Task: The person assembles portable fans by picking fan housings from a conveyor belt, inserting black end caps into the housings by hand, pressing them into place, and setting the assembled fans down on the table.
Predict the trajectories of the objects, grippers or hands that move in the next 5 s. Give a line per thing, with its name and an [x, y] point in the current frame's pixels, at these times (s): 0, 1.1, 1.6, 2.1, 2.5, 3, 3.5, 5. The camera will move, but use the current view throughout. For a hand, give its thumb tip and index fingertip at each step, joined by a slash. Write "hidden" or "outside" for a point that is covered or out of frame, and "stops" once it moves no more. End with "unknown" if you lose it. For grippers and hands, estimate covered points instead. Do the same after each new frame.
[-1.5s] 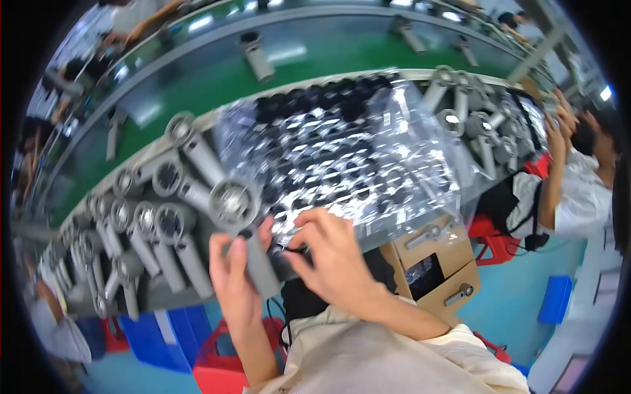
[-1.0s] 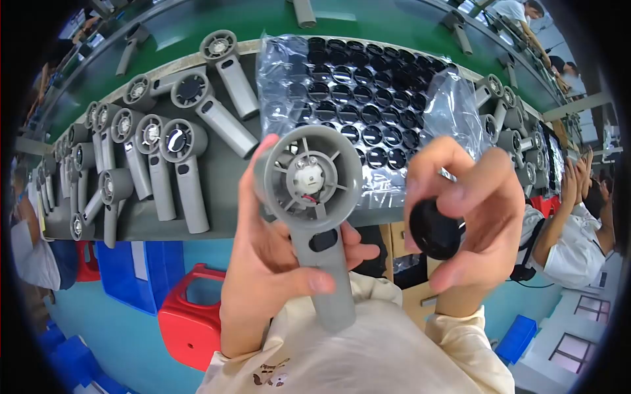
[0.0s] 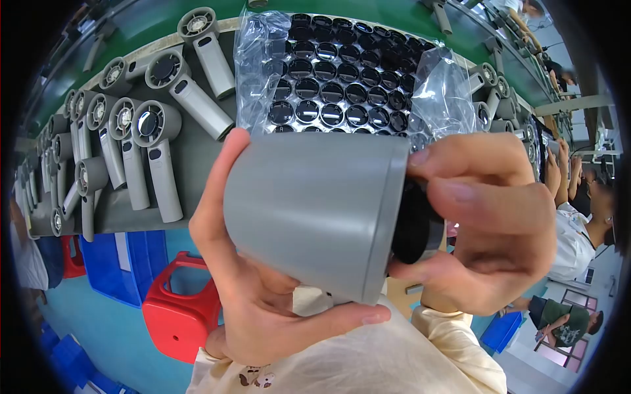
gray handheld fan housing: [315, 215] [338, 190] [331, 193] [337, 178] [318, 186] [300, 200] [302, 162] [315, 230]
round black end cap: [416, 222] [394, 221] [389, 243] [389, 250] [375, 234] [357, 213] [340, 195] hidden
left hand: [391, 347]/[214, 139] [374, 278]/[205, 121] [379, 278]/[310, 164] [385, 266]/[349, 169] [352, 321]/[288, 195] [298, 344]/[215, 141] [335, 209]/[260, 109] [402, 331]/[247, 118]
right hand: [400, 268]/[446, 192] [395, 268]/[396, 123] [374, 296]/[405, 144] [356, 251]/[421, 133] [338, 289]/[417, 144] [341, 337]/[455, 160] [354, 206]/[388, 103] [423, 384]/[475, 177]

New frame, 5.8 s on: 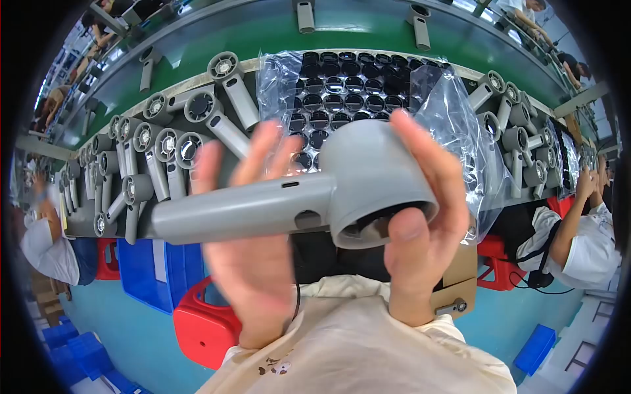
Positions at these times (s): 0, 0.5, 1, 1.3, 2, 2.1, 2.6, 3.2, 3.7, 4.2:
gray handheld fan housing: [330, 195] [297, 185] [291, 201] [276, 208] outside [216, 3] [172, 40] stops
round black end cap: [383, 222] [284, 257] hidden hidden hidden hidden hidden hidden hidden hidden
gray handheld fan housing: [306, 14] [306, 14] [306, 14] [306, 14] [306, 14] [306, 14] [306, 14] outside [285, 86] [333, 176]
left hand: [235, 303]/[217, 140] [302, 277]/[187, 168] [297, 330]/[235, 211] [294, 297]/[241, 218] outside [189, 0]/[189, 5] [206, 10]/[199, 8] [226, 18]/[217, 17] [343, 95]/[299, 41] [341, 269]/[277, 177]
right hand: [390, 239]/[398, 118] [313, 278]/[382, 137] [321, 280]/[337, 191] [307, 271]/[299, 234] [430, 202]/[427, 175] [424, 198]/[424, 175] [517, 147]/[518, 141] [508, 152]/[507, 146] [537, 147]/[541, 145] [433, 230]/[403, 234]

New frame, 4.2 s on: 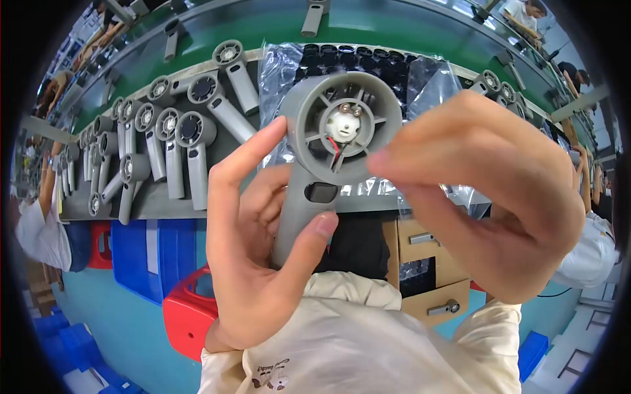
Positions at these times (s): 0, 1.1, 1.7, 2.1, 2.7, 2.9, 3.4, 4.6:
gray handheld fan housing: [328, 165] [278, 157] [275, 154] [249, 149] [234, 134] [242, 113] [313, 126] [349, 189]
round black end cap: hidden hidden hidden hidden hidden hidden [407, 164] [439, 166]
left hand: [332, 222]/[274, 128] [270, 196]/[235, 146] [279, 192]/[227, 140] [232, 156]/[223, 135] [216, 148]/[218, 120] [221, 122]/[223, 101] [297, 125]/[288, 100] [415, 210]/[292, 113]
right hand: [424, 174]/[392, 160] [306, 143]/[294, 132] [310, 99]/[316, 84] [344, 157]/[350, 141] [286, 182]/[265, 161] [290, 187]/[277, 168] [411, 178]/[419, 157] [430, 219]/[462, 133]

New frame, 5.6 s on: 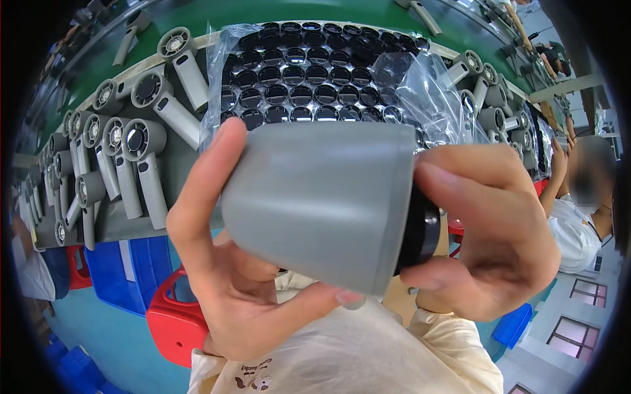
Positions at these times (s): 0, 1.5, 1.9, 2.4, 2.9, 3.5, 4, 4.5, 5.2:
gray handheld fan housing: [317, 205] [318, 204] [313, 206] [303, 205] [301, 206] [363, 184] [426, 221] [440, 216] [396, 247]
round black end cap: [419, 229] [451, 212] [413, 217] [406, 211] [375, 229] [382, 179] [422, 285] [433, 282] hidden
left hand: [388, 314]/[187, 133] [382, 326]/[209, 124] [384, 334]/[197, 130] [368, 334]/[185, 129] [391, 301]/[189, 136] [367, 258]/[259, 94] [399, 314]/[316, 183] [405, 308]/[368, 195] [367, 341]/[319, 262]
right hand: [396, 305]/[437, 176] [457, 274]/[485, 153] [422, 263]/[446, 172] [395, 264]/[418, 169] [374, 263]/[401, 185] [413, 229]/[394, 105] [408, 330]/[463, 141] [399, 311]/[491, 138] [355, 324]/[435, 163]

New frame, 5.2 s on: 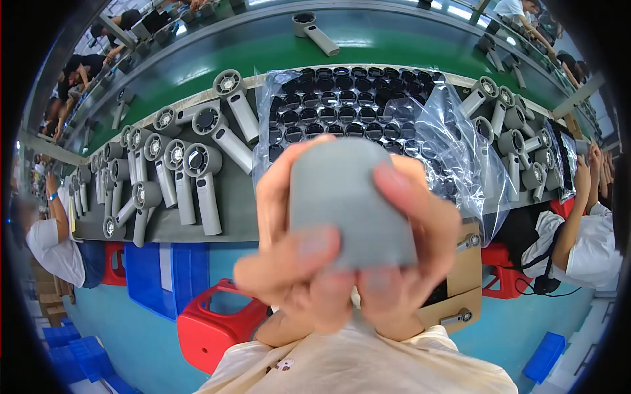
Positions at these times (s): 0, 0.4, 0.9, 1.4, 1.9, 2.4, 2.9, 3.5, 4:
gray handheld fan housing: [350, 207] [337, 201] [313, 214] [366, 208] [317, 244] [293, 208] [329, 211] [311, 205] [298, 227]
left hand: [336, 263]/[307, 202] [310, 271]/[281, 196] [295, 255]/[266, 169] [329, 387]/[338, 306] [382, 289]/[309, 188] [325, 255]/[264, 145] [339, 313]/[309, 217] [304, 288]/[241, 207] [284, 331]/[267, 230]
right hand: [338, 267]/[373, 166] [323, 278]/[371, 154] [308, 265]/[341, 166] [382, 296]/[448, 151] [374, 339]/[383, 194] [331, 250]/[344, 160] [325, 300]/[423, 140] [311, 276]/[332, 180] [324, 271]/[331, 204]

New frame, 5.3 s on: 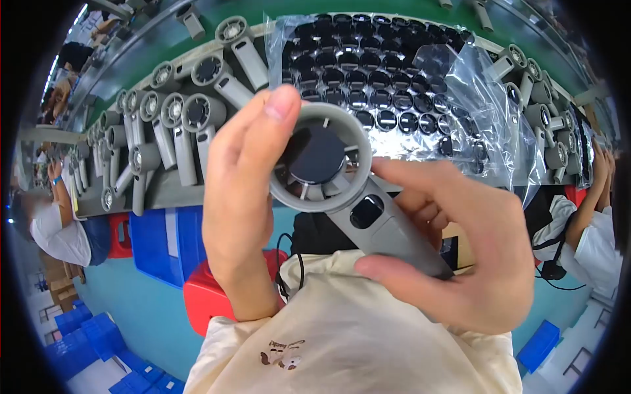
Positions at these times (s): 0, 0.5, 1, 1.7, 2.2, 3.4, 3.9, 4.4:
gray handheld fan housing: [347, 189] [335, 207] [265, 93] outside stops
round black end cap: [314, 154] [297, 194] [250, 114] outside outside hidden hidden hidden
gray handheld fan housing: outside outside outside outside outside [396, 174] [493, 149] [492, 145]
gray handheld fan with black cap: [514, 102] [514, 102] [514, 102] [514, 102] [514, 102] [544, 143] [537, 138] [531, 158]
left hand: [248, 92]/[312, 124] [326, 217]/[314, 117] [220, 118]/[187, 73] [258, 167]/[267, 175] [202, 98]/[226, 151] [338, 113]/[374, 113] [442, 90]/[460, 89] [439, 93]/[461, 101]
right hand: [374, 265]/[382, 168] [386, 257]/[368, 181] [350, 96]/[349, 64] outside outside [540, 155]/[546, 156] [539, 148]/[551, 144] [499, 69]/[504, 70]

